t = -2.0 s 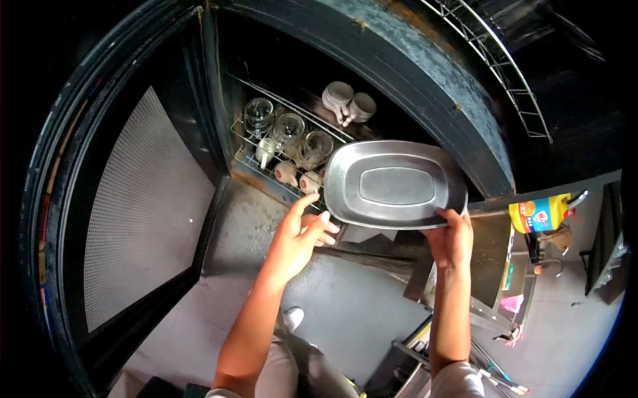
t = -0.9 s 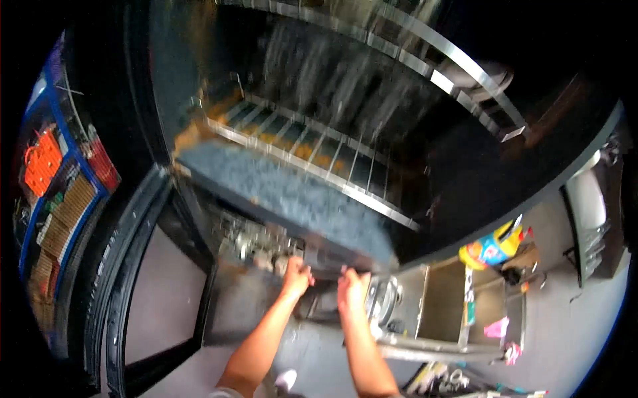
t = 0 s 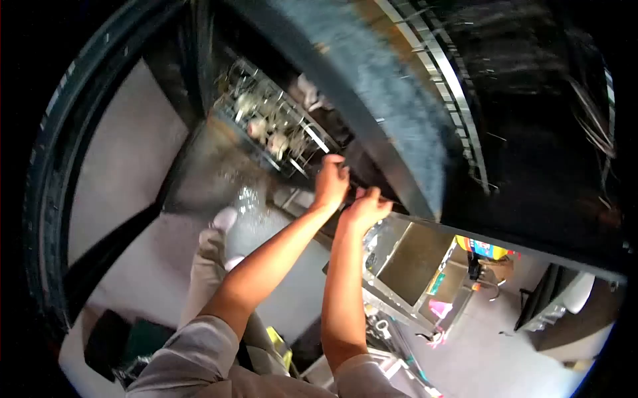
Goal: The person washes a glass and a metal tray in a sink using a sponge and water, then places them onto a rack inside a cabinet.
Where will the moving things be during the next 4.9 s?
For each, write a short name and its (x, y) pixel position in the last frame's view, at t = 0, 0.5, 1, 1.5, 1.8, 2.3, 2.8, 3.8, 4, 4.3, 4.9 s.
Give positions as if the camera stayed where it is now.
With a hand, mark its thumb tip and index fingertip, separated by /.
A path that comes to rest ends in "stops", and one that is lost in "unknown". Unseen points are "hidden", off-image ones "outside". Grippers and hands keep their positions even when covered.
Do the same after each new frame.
oval metal tray: (367, 167) (388, 166) (385, 158) (390, 163) (394, 163) (405, 159) (398, 152) (396, 138) stops
left hand: (345, 167)/(338, 159) (354, 167)/(351, 167) (355, 175)/(356, 174) (357, 188)/(357, 189) (356, 181)/(356, 184) (363, 178)/(362, 181) (362, 164)/(367, 185) (166, 278)/(164, 269) (158, 259)/(154, 251) (151, 235)/(144, 227) (139, 243)/(142, 242)
right hand: (375, 186)/(380, 184) (371, 181)/(383, 175) (371, 168)/(383, 164) (378, 173)/(383, 166) (392, 177)/(404, 169) (419, 177)/(421, 164) (401, 158)/(402, 149) (271, 245)/(279, 232) (290, 268)/(288, 261) (323, 274)/(323, 268) (321, 259)/(318, 249)

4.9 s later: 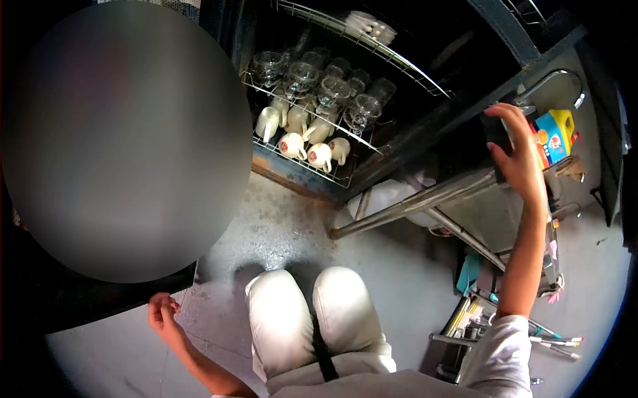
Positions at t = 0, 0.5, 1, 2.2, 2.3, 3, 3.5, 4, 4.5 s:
dark cabinet door with mesh window: (110, 199) (137, 218) (106, 194) (105, 161) (107, 157) outside (465, 25) (449, 49) (486, 100)
left hand: (162, 300)/(167, 297) (128, 306)/(118, 302) (122, 297)/(108, 289) (132, 300)/(118, 298) (146, 309)/(128, 305) unknown
right hand: (497, 144)/(494, 113) (503, 153)/(492, 115) (504, 146)/(505, 109) (517, 152)/(512, 116) (523, 148)/(515, 112) (597, 215)/(599, 189) (574, 308)/(573, 298) (573, 267)/(573, 262) (571, 253)/(569, 250)

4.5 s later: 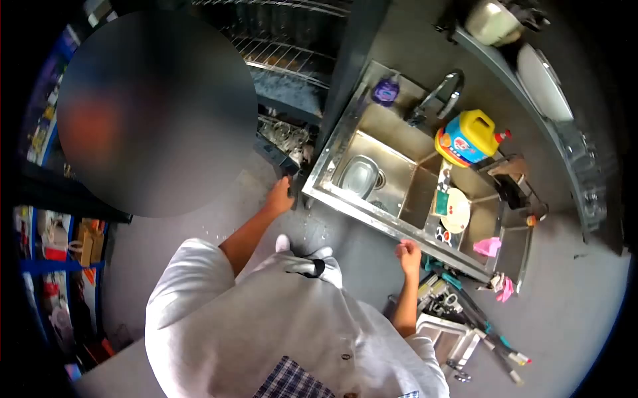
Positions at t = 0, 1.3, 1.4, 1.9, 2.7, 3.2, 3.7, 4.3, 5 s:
oval metal tray: (359, 176) (359, 176) (359, 176) (359, 176) (359, 176) (359, 176) (359, 176) (360, 181) (387, 148)
dark cabinet door with mesh window: (267, 169) (186, 209) (184, 211) (186, 205) (217, 188) (245, 138) (257, 119) (256, 127) (256, 127)
left hand: (292, 196)/(289, 182) (172, 244)/(172, 242) (170, 244)/(170, 243) (163, 244)/(162, 241) (213, 249)/(209, 235) (294, 192)/(293, 172) (334, 163)/(332, 149) (343, 182)/(339, 179) (372, 145)/(373, 140)
right hand: (402, 245)/(401, 242) (326, 176)/(325, 172) (325, 177)/(324, 173) (321, 180)/(319, 174) (330, 189)/(330, 180) (447, 243)/(449, 241) (453, 218)/(454, 215) (450, 201)/(453, 196) (431, 139)/(436, 131)

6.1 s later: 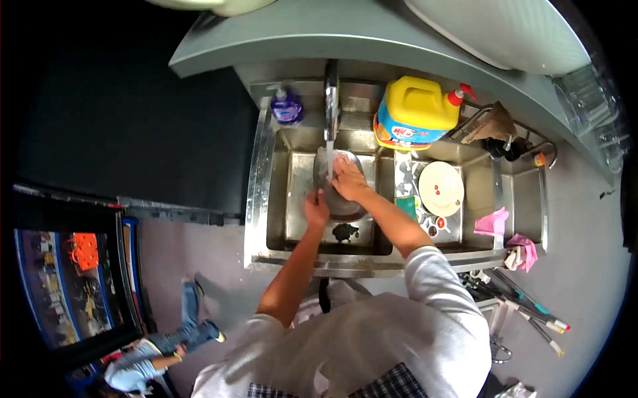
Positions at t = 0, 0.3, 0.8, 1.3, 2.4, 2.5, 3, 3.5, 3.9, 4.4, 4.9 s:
oval metal tray: (339, 183) (345, 183) (350, 182) (330, 182) (353, 207) (352, 206) (385, 207) (395, 196) (387, 185) (387, 182) (389, 204)
green and yellow sponge: (406, 207) (406, 207) (406, 207) (404, 206) (340, 203) (344, 226) (376, 181) (356, 176) (354, 178) (380, 222) (409, 189)
left hand: (318, 189)/(320, 190) (322, 185)/(326, 187) (330, 190)/(334, 193) (322, 196)/(319, 190) (329, 210)/(329, 206) (329, 209)/(329, 205) (362, 206)/(360, 196) (370, 197)/(374, 190) (355, 187)/(367, 186) (365, 186)/(361, 184) (375, 198)/(376, 188)
right hand: (326, 181)/(328, 162) (331, 184)/(333, 169) (341, 187)/(347, 166) (400, 213)/(411, 190) (342, 219)/(337, 201) (349, 230)/(345, 211) (375, 199)/(384, 177) (363, 185)/(364, 168) (364, 189)/(366, 176) (396, 239)/(392, 219) (412, 203)/(419, 185)

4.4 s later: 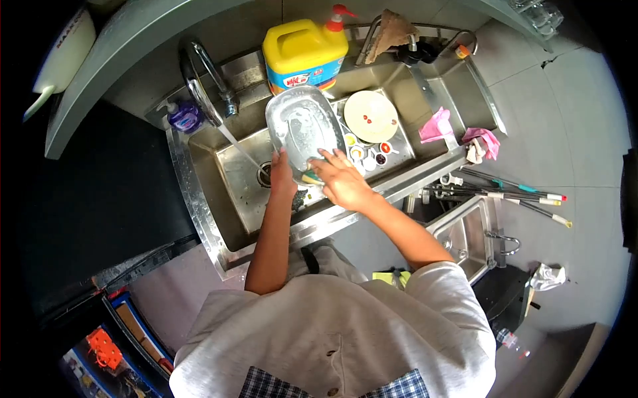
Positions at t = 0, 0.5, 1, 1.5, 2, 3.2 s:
oval metal tray: (305, 134) (317, 155) (307, 162) (311, 152) (320, 147) (300, 138)
green and yellow sponge: (313, 175) (332, 132) (313, 118) (280, 130) (312, 132) (306, 140)
left hand: (281, 149)/(279, 149) (295, 155)/(292, 145) (281, 160)/(281, 156) (285, 151)/(287, 148) (294, 150)/(292, 145) (304, 149)/(311, 143)
right hand: (331, 184)/(317, 167) (335, 142)/(334, 123) (318, 127)/(316, 111) (291, 136)/(282, 126) (321, 149)/(308, 135) (307, 154)/(314, 129)

